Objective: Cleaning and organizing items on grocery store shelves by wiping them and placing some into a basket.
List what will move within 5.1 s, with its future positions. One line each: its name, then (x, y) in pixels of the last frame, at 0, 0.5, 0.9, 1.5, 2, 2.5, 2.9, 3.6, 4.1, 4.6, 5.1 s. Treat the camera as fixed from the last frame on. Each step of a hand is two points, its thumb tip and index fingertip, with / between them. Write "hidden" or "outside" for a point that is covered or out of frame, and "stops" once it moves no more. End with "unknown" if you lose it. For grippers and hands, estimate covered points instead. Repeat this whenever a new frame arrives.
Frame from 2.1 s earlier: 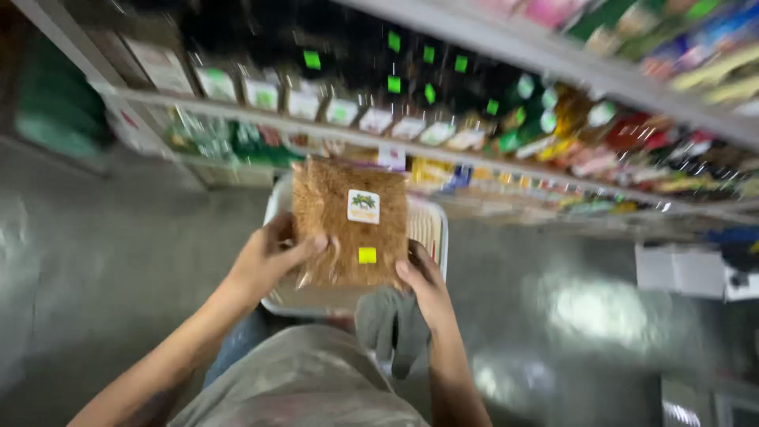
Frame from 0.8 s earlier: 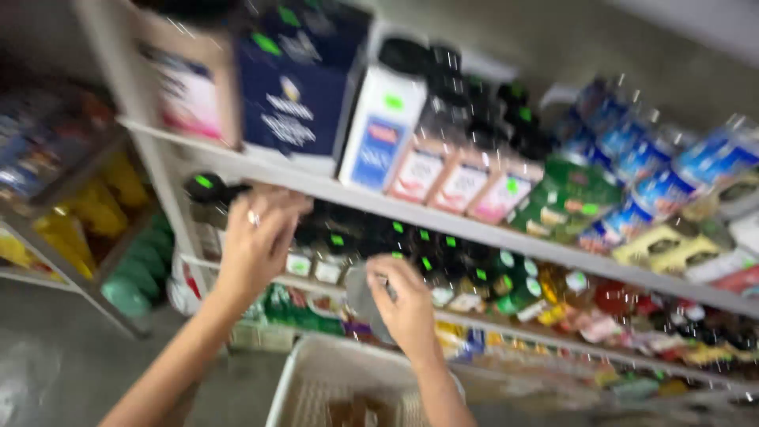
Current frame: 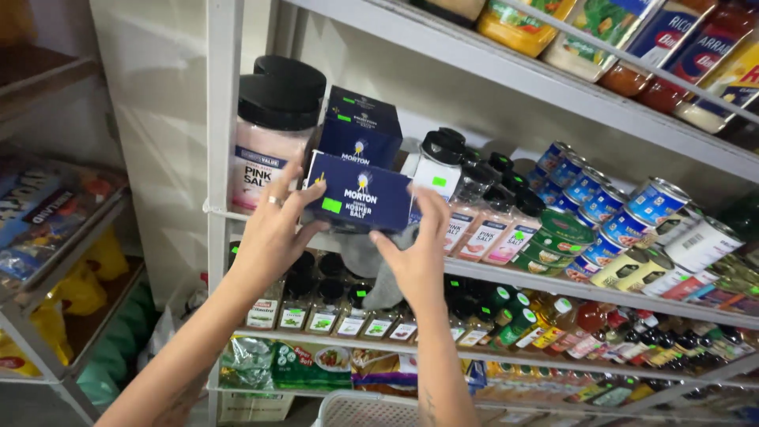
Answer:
gray cleaning cloth: (382, 263) (380, 323) outside outside outside (386, 372) (344, 210) (351, 260) (353, 282) (426, 425) outside
navy Morton kosher salt box: (359, 197) (389, 254) (402, 349) outside outside outside stops
navy Morton kosher salt box: (359, 128) (359, 128) (359, 128) (359, 128) (359, 128) (359, 128) (346, 107) (352, 186) (341, 220) (409, 352) outside
left hand: (325, 224)/(323, 184) (332, 261)/(337, 250) (347, 376)/(344, 346) outside/(329, 416) outside (334, 304)/(352, 282) (327, 111)/(339, 89) (323, 191)/(347, 158) (306, 242)/(326, 185) (405, 402)/(396, 293) outside
right hand: (370, 235)/(411, 189) (387, 294)/(481, 246) (404, 411)/(480, 339) outside outside (373, 328)/(372, 320) (354, 150)/(372, 100) (366, 221)/(388, 160) (355, 238)/(375, 198) (409, 365)/(460, 306) outside

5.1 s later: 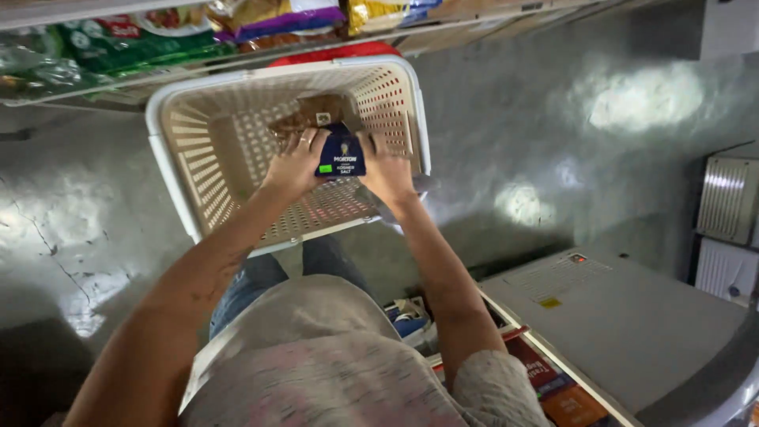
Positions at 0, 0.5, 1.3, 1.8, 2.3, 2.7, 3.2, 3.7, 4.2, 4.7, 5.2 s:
gray cleaning cloth: (389, 211) (375, 195) outside outside outside outside hidden (397, 218) (381, 204) (328, 154) hidden
navy Morton kosher salt box: (339, 157) (327, 166) hidden hidden (331, 199) (331, 199) (331, 199) (331, 199) hidden hidden hidden
navy Morton kosher salt box: hidden hidden hidden hidden hidden hidden hidden (347, 150) (344, 186) (352, 193) (352, 193)
left hand: (324, 179)/(326, 131) (289, 161)/(294, 115) unknown
right hand: (364, 169)/(359, 132) (351, 167)/(347, 149) unknown

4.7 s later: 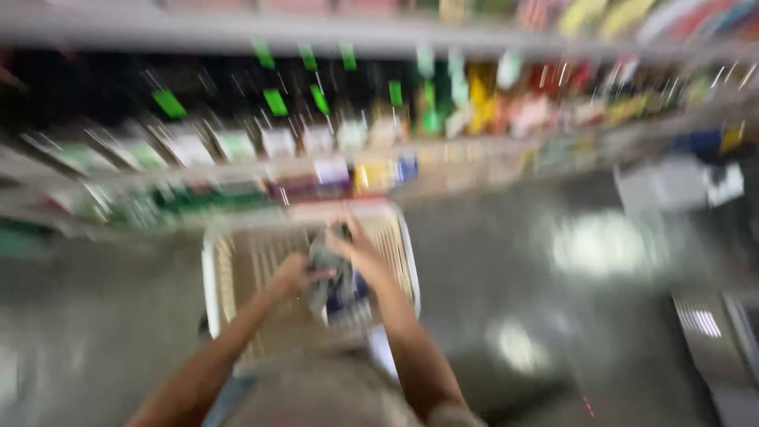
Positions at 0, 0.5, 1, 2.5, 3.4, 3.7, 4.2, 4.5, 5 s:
gray cleaning cloth: (328, 263) outside outside (138, 63) outside outside outside outside outside
left hand: (330, 276)/(319, 246) (63, 12)/outside (193, 7)/(194, 16) outside/(104, 11) unknown
right hand: (330, 234)/(330, 221) (128, 3)/outside (134, 12)/outside outside outside outside outside outside outside

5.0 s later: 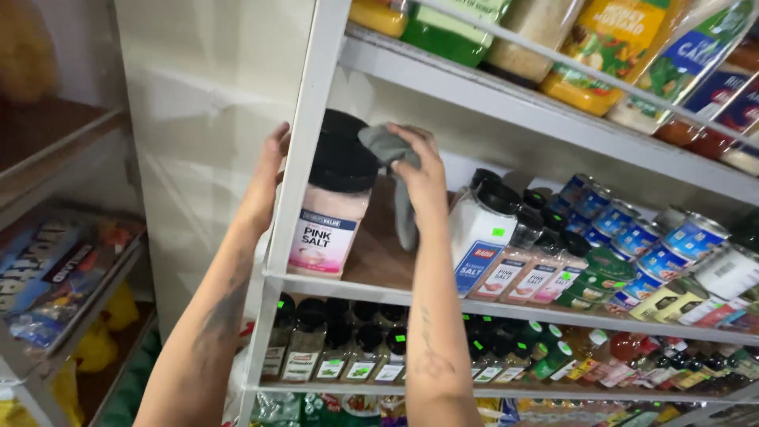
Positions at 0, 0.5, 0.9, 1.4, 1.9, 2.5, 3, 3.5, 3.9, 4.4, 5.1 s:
gray cleaning cloth: (394, 166) (362, 248) (365, 265) (359, 246) (345, 266) (376, 210) (348, 164) (346, 255) (354, 253) outside outside
left hand: (282, 149)/(292, 134) (263, 179)/(277, 163) (259, 180)/(279, 162) (272, 179)/(285, 158) (271, 177)/(285, 156) (261, 132)/(275, 127) (311, 234)/(305, 207) (358, 283)/(365, 251) (375, 278)/(390, 239) outside outside
right hand: (388, 167)/(382, 136) (348, 207)/(355, 182) (357, 228)/(356, 186) (368, 224)/(378, 179) (314, 228)/(361, 181) (362, 169)/(357, 160) (356, 179)/(348, 166) (375, 282)/(374, 285) (376, 283)/(379, 274) outside outside

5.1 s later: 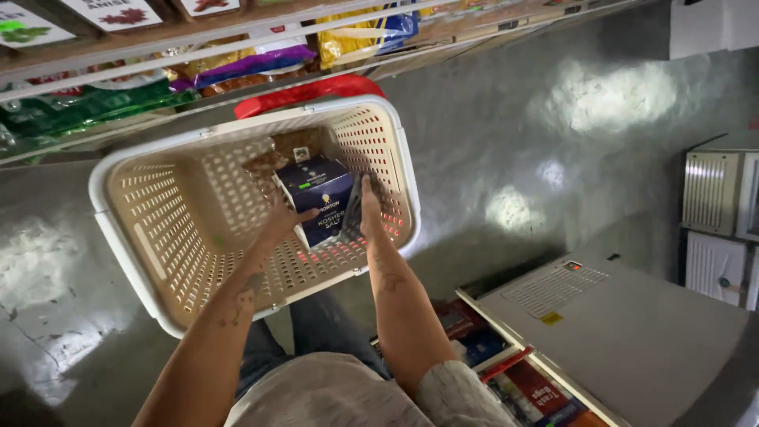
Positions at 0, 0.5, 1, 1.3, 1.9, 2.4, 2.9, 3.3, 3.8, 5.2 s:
gray cleaning cloth: (353, 208) (352, 211) (243, 145) (180, 84) outside outside outside (350, 109) (76, 234) outside
navy Morton kosher salt box: (319, 202) (328, 193) (259, 157) (171, 150) outside outside outside (169, 147) hidden hidden
left hand: (323, 207)/(286, 182) (336, 212)/(291, 177) (274, 198)/(218, 128) (239, 200)/(114, 110) outside outside outside unknown
right hand: (366, 164)/(366, 177) (365, 159)/(357, 168) (264, 164)/(261, 144) (135, 85)/(170, 15) (26, 87)/outside (10, 42)/outside (80, 50)/outside (309, 97)/(319, 36) outside unknown

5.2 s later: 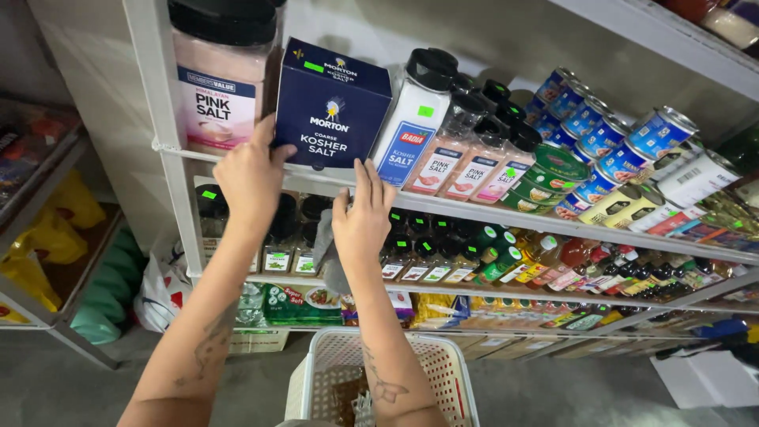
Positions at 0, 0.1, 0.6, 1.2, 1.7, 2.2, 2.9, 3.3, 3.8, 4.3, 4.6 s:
gray cleaning cloth: (330, 255) (331, 255) (326, 248) (325, 248) (325, 247) (334, 253) (336, 252) (358, 254) (389, 374) (363, 411) (383, 406)
navy Morton kosher salt box: (364, 409) (364, 409) (364, 409) (364, 409) (364, 409) (364, 409) (364, 409) (364, 409) (364, 409) (352, 396) (369, 389)
left hand: (295, 151)/(274, 119) (291, 149)/(275, 122) (300, 153)/(282, 133) (302, 153)/(283, 135) (309, 161)/(280, 133) (306, 153)/(279, 131) (294, 138)/(276, 117) unknown
right hand: (347, 189)/(356, 160) (346, 191)/(356, 161) (343, 195)/(352, 165) (347, 195)/(350, 168) (345, 193)/(345, 168) (341, 196)/(342, 183) (341, 198)/(340, 175) (362, 201)/(360, 179) (413, 347)/(412, 358) (390, 396)/(393, 409) (395, 402)/(401, 395)

